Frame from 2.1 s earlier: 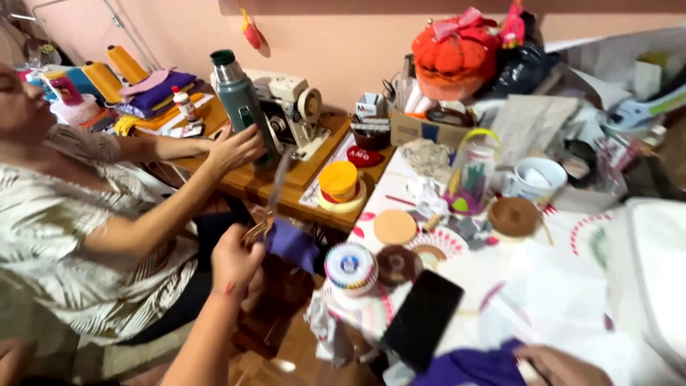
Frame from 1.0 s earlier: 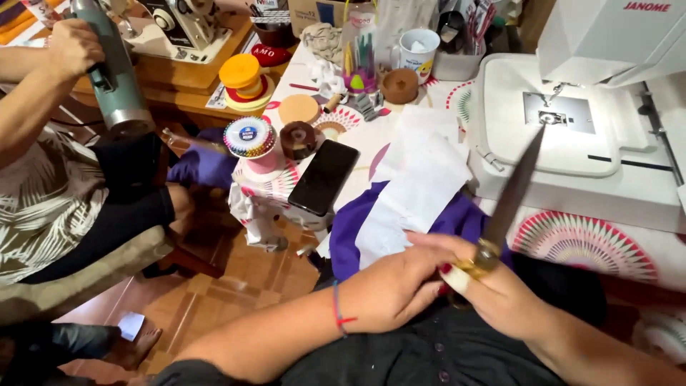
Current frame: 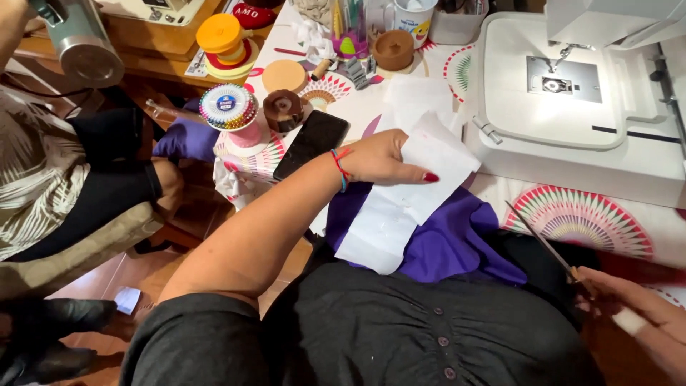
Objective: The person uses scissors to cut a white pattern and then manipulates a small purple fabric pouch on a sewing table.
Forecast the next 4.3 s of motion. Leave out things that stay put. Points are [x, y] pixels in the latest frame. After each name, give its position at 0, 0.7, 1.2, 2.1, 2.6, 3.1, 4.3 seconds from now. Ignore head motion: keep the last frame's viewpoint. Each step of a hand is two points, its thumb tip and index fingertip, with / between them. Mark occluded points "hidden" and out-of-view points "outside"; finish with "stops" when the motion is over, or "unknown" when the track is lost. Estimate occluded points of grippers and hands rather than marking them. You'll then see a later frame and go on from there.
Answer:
gold-handled scissors: [566, 268] [537, 244] [503, 239] [497, 214] [528, 193] [537, 211] [516, 244]
white embroidered name fabric: [399, 204] [413, 213] [408, 217] [419, 212] [440, 196] [469, 186] [470, 190]
purple fabric pouch: [445, 238] [445, 238] [445, 238] [460, 262] [471, 243] [513, 220] [498, 228]
left hand: [430, 180]/[438, 175] [466, 143]/[440, 170] [471, 136]/[444, 156] [400, 238]/[416, 210] [431, 214]/[446, 199] [443, 204]/[463, 202] [436, 210]/[456, 208]
right hand: [608, 306]/[582, 274] [557, 284]/[561, 244] [528, 272]/[520, 247] [523, 250]/[503, 246] [541, 242]/[546, 245] [554, 238]/[532, 241] [576, 267]/[555, 231]

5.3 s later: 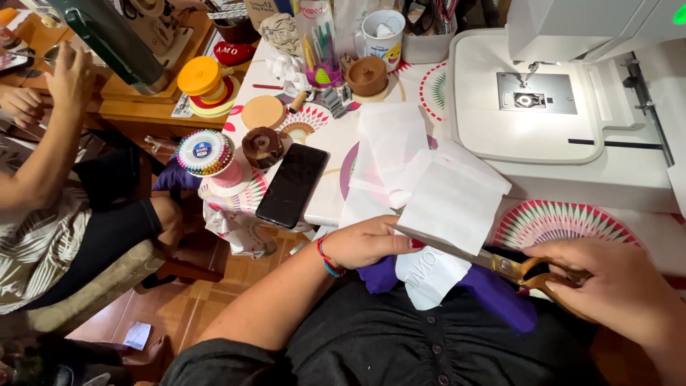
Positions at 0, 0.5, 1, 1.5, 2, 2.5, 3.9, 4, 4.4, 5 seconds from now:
gold-handled scissors: [495, 263] [480, 258] [463, 244] [439, 281] [438, 302] [435, 311] [447, 322] [449, 320] [448, 308] [429, 210]
white embroidered name fabric: [439, 241] [436, 250] [427, 265] [387, 305] [387, 305] [387, 305] [387, 305] [387, 305] [387, 305] [394, 338]
purple fabric pouch: [466, 284] [461, 289] [453, 287] [414, 287] [414, 287] [414, 287] [414, 287] [414, 287] [398, 305] [400, 262]
large white fabric offcut: hidden hidden [450, 187] [437, 206] [397, 150] [409, 137] [399, 120] stops
thin white fabric sheet: [388, 152] [388, 152] [388, 152] [388, 152] [371, 193] [364, 153] [352, 149] stops
left hand: [420, 245]/[444, 242] [421, 246]/[441, 245] [424, 239]/[450, 239] [361, 169]/[393, 207] [341, 137]/[327, 113] [399, 198]/[404, 174] [352, 244]/[382, 222] [326, 300]/[353, 262] [346, 332]/[348, 283] [385, 238]/[382, 241]
right hand: [554, 287]/[528, 253] [532, 279]/[510, 254] [492, 268]/[490, 244] [471, 304]/[467, 293] [466, 315]/[464, 314] [464, 321]/[462, 322] [479, 335]/[472, 327] [482, 335]/[474, 324] [478, 332]/[466, 318] [442, 281]/[448, 217]

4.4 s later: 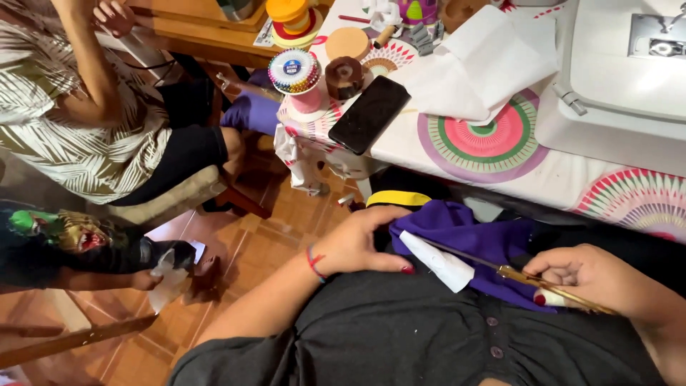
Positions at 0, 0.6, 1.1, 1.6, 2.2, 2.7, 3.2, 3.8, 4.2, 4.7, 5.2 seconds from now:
gold-handled scissors: [504, 270] [515, 159] [661, 105] outside [623, 161] [653, 162] [660, 184] [669, 198] [586, 248] [574, 237] [573, 226]
white embroidered name fabric: [439, 263] [491, 227] [516, 214] [509, 174] [480, 137] [520, 152] [551, 223] [502, 191] [511, 188] stops
purple fabric pouch: [466, 244] [475, 205] [500, 192] [502, 161] [496, 212] [503, 244] [468, 239] [441, 236] [441, 224] [440, 221] [447, 225]
left hand: [407, 261]/[414, 219] [470, 172]/[466, 174] [460, 99]/[460, 62] [478, 264]/[438, 258] [462, 144]/[454, 107] [473, 139]/[492, 125] [527, 265]/[541, 203] [483, 184]/[497, 182] [492, 181]/[506, 181] [493, 164]/[488, 187] [499, 191]/[505, 180]
right hand: [533, 298]/[521, 284] [513, 233]/[535, 169] [560, 189]/[577, 148] [570, 133]/[608, 99] [522, 185]/[557, 153] [574, 190]/[602, 165] [577, 197]/[616, 178] [631, 255]/[648, 207] [594, 284]/[605, 247] [617, 259]/[614, 227] [600, 255]/[609, 230]

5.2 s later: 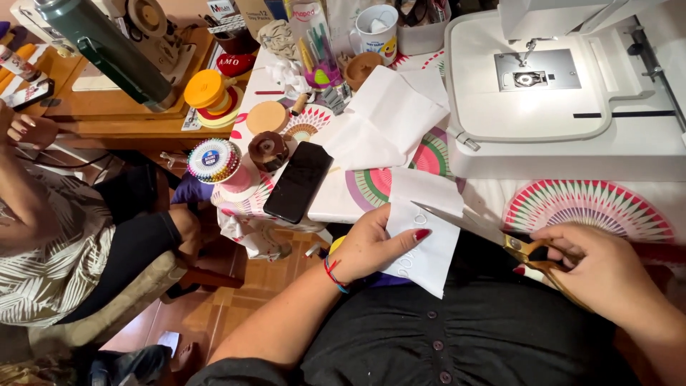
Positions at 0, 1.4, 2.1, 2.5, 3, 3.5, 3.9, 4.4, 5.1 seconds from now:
gold-handled scissors: [506, 241] [494, 254] [483, 236] [470, 220] [450, 204] [436, 187] [449, 177] [429, 199] [430, 199]
white embroidered name fabric: [422, 236] [421, 250] [424, 237] [422, 232] [407, 228] [393, 212] [375, 217] [390, 258] [406, 254]
purple fabric pouch: [384, 279] [369, 280] [372, 269] [377, 259] [380, 253] [387, 249] [375, 262] [372, 314] [369, 315]
rectangular white fabric offcut: hidden hidden hidden [442, 179] [398, 182] stops
left hand: [421, 235]/[427, 222] [410, 236]/[424, 238] [410, 217]/[430, 211] [414, 203]/[430, 214] [403, 189]/[418, 194] [394, 175]/[398, 187] [368, 198]/[371, 189] [392, 295]/[390, 226] [418, 273]/[427, 255]
right hand: [535, 264]/[535, 239] [525, 275]/[525, 250] [506, 260]/[508, 230] [494, 242]/[496, 223] [479, 230]/[481, 221] [479, 212]/[463, 212] [471, 230]/[458, 202] [425, 255]/[430, 214] [444, 246]/[432, 198]

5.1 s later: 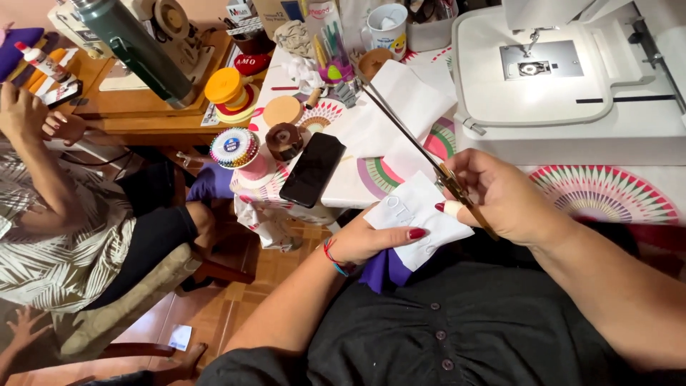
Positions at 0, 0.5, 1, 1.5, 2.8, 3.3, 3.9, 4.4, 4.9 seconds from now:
gold-handled scissors: [439, 169] [474, 174] [448, 226] [454, 228] [456, 232] [455, 232] [458, 229] [450, 219] [457, 216]
white embroidered name fabric: [418, 219] [374, 191] [388, 197] [390, 197] [392, 202] [395, 205] [391, 199] [403, 206] [409, 201]
purple fabric pouch: [384, 270] [386, 244] [389, 251] [389, 250] [390, 255] [389, 258] [390, 250] [394, 252] [394, 245]
left hand: [429, 231]/[438, 216] [375, 197]/[378, 169] [384, 207]/[390, 200] [385, 207]/[389, 197] [400, 220]/[401, 204] [404, 218]/[407, 187] [377, 199]/[382, 186] [396, 197]/[401, 180] [392, 187]/[404, 174]
right hand: [453, 213]/[442, 168] [490, 183]/[467, 190] [483, 240]/[477, 214] [483, 242]/[479, 221] [489, 247]/[482, 224] [483, 251]/[480, 231] [481, 252]/[482, 240] [470, 249]/[470, 230] [477, 248]/[472, 232]

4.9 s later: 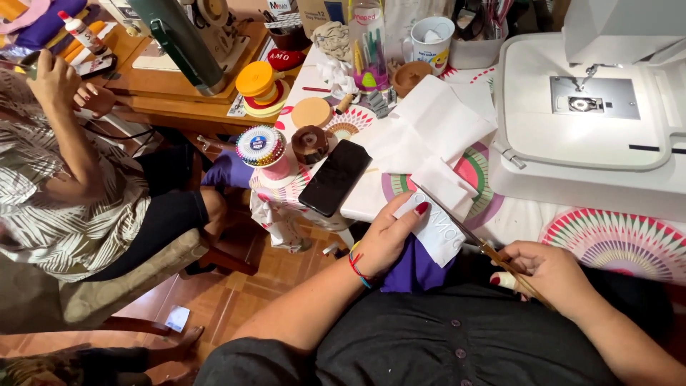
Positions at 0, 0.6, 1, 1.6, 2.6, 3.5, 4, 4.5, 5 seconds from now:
gold-handled scissors: [479, 243] [480, 231] [482, 219] [497, 203] [491, 170] [438, 219] [507, 281] [487, 281] [495, 280]
white embroidered name fabric: [436, 225] [443, 221] [442, 214] [427, 229] [398, 247] [395, 267] [397, 248] [414, 254] [418, 254]
purple fabric pouch: [414, 268] [417, 263] [413, 255] [401, 267] [396, 285] [372, 305] [381, 288] [390, 292] [393, 288]
small white fabric strip: hidden [457, 184] [459, 173] [474, 221] stops
left hand: [420, 208]/[433, 195] [431, 196]/[443, 194] [438, 189]/[446, 193] [442, 214]/[441, 205] [359, 300]/[382, 239] [396, 286]/[402, 268] [393, 264]/[405, 237] [407, 271]/[420, 245] [408, 269]/[422, 253]
right hand: [497, 280]/[493, 263] [486, 266]/[486, 252] [490, 261]/[485, 244] [499, 250]/[486, 222] [441, 228]/[447, 196] [430, 272]/[433, 238] [533, 327]/[524, 284] [541, 298]/[518, 266] [541, 292]/[529, 270]

